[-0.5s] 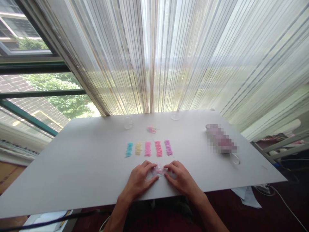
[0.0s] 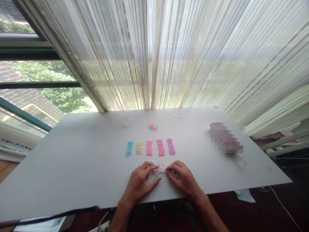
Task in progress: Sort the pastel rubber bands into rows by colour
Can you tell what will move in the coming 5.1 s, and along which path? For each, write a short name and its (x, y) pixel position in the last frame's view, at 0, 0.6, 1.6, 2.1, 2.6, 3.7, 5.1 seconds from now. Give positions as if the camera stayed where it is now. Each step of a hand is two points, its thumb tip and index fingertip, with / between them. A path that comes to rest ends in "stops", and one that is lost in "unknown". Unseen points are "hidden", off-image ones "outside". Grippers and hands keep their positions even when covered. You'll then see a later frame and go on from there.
yellow rubber band: hidden hidden (158, 175) (158, 175) (137, 154) stops
left hand: (158, 177)/(159, 167) (156, 175)/(158, 174) (156, 176)/(159, 174) (157, 176)/(159, 175) (134, 155)/(135, 154) (136, 155)/(138, 155) (139, 158)/(140, 156)
right hand: (168, 171)/(166, 172) (164, 172)/(161, 173) (162, 174)/(159, 174) (161, 174)/(159, 175) (162, 173)/(160, 175) stops

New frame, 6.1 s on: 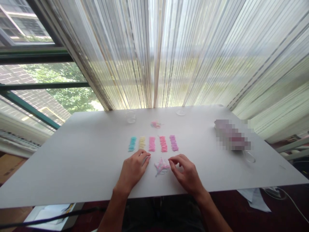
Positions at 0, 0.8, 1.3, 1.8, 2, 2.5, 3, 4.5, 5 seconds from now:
pink rubber band: hidden hidden hidden hidden hidden (163, 166) (163, 166) (151, 149) (152, 150)
left hand: (148, 157)/(150, 156) (153, 154)/(156, 152) (159, 169)/(160, 163) (157, 168)/(160, 166) (158, 166)/(160, 164) (160, 167)/(163, 167) (159, 167)/(162, 168) (149, 150)/(151, 150) (149, 151)/(150, 150)
right hand: (171, 161)/(168, 162) (163, 154)/(162, 155) (167, 167)/(164, 162) (167, 165)/(165, 167) (168, 164)/(165, 165) (168, 166)/(165, 167) (168, 166)/(165, 169) stops

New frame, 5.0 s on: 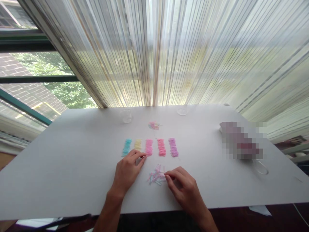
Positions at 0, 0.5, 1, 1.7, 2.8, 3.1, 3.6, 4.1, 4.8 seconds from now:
left hand: (145, 156)/(147, 155) (143, 158)/(144, 156) (147, 159)/(148, 158) (159, 152)/(160, 152) (150, 182)/(152, 180) (148, 180)/(152, 182) (147, 179)/(150, 179) (155, 177)/(157, 176) (153, 174)/(156, 173)
right hand: (168, 176)/(164, 179) (167, 176)/(164, 178) (167, 176)/(164, 178) (173, 172)/(169, 174) (170, 180)/(166, 178) (169, 176)/(167, 179) (170, 171)/(167, 171) (161, 176)/(158, 175) (164, 173)/(161, 174)

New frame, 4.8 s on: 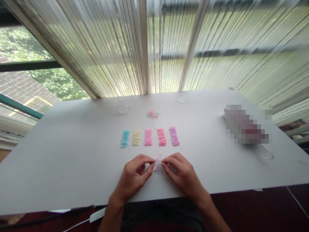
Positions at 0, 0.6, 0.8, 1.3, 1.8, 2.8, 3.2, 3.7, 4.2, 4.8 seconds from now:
pink rubber band: hidden (159, 166) (159, 166) (147, 158) (151, 153) (163, 159) (148, 149) (149, 149) (148, 146) (148, 147)
left hand: (154, 165)/(157, 164) (154, 169)/(158, 168) (156, 170)/(158, 167) (144, 161)/(147, 160) (148, 156)/(151, 154) (158, 162)/(161, 160) (143, 151)/(146, 148) (146, 153)/(149, 151) (145, 150)/(146, 148) (146, 152)/(148, 148)
right hand: (165, 164)/(162, 165) (164, 168)/(161, 169) (165, 168)/(161, 169) (165, 167)/(162, 167) (170, 161)/(167, 159) (169, 162)/(167, 162) stops

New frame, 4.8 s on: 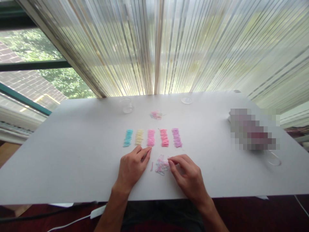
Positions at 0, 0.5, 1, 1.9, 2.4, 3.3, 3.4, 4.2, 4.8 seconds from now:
left hand: (149, 151)/(151, 147) (146, 150)/(148, 146) (145, 149)/(146, 146) (147, 149)/(149, 150) (158, 163)/(159, 165) (151, 161)/(153, 160) (151, 161)/(154, 161) (150, 172)/(151, 169) (153, 172)/(155, 174)
right hand: (171, 162)/(168, 163) (171, 162)/(168, 163) (171, 163)/(168, 164) (170, 162)/(167, 163) (169, 164)/(166, 159) (181, 140)/(178, 140) (183, 140)/(180, 140) (167, 167)/(164, 168) (167, 171)/(163, 164)

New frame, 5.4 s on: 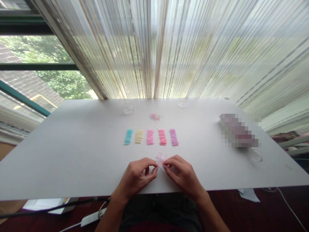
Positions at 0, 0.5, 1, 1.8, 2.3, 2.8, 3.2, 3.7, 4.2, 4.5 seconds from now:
coral rubber band: (160, 166) (162, 160) (161, 159) (163, 157) (164, 146) stops
left hand: (155, 168)/(159, 168) (156, 165)/(160, 162) (154, 162)/(157, 161) (160, 159)/(161, 157) (159, 148)/(161, 148) (159, 147)/(160, 147) (159, 148)/(162, 147) (154, 154)/(156, 153) (151, 165)/(154, 163) (152, 163)/(153, 164)
right hand: (166, 165)/(162, 166) (166, 164)/(163, 163) (168, 160)/(166, 160) (167, 158)/(165, 158) (168, 148)/(166, 148) (171, 150)/(166, 149) (171, 150)/(165, 147) (171, 153)/(166, 150) (169, 162)/(164, 162) (169, 164)/(164, 164)

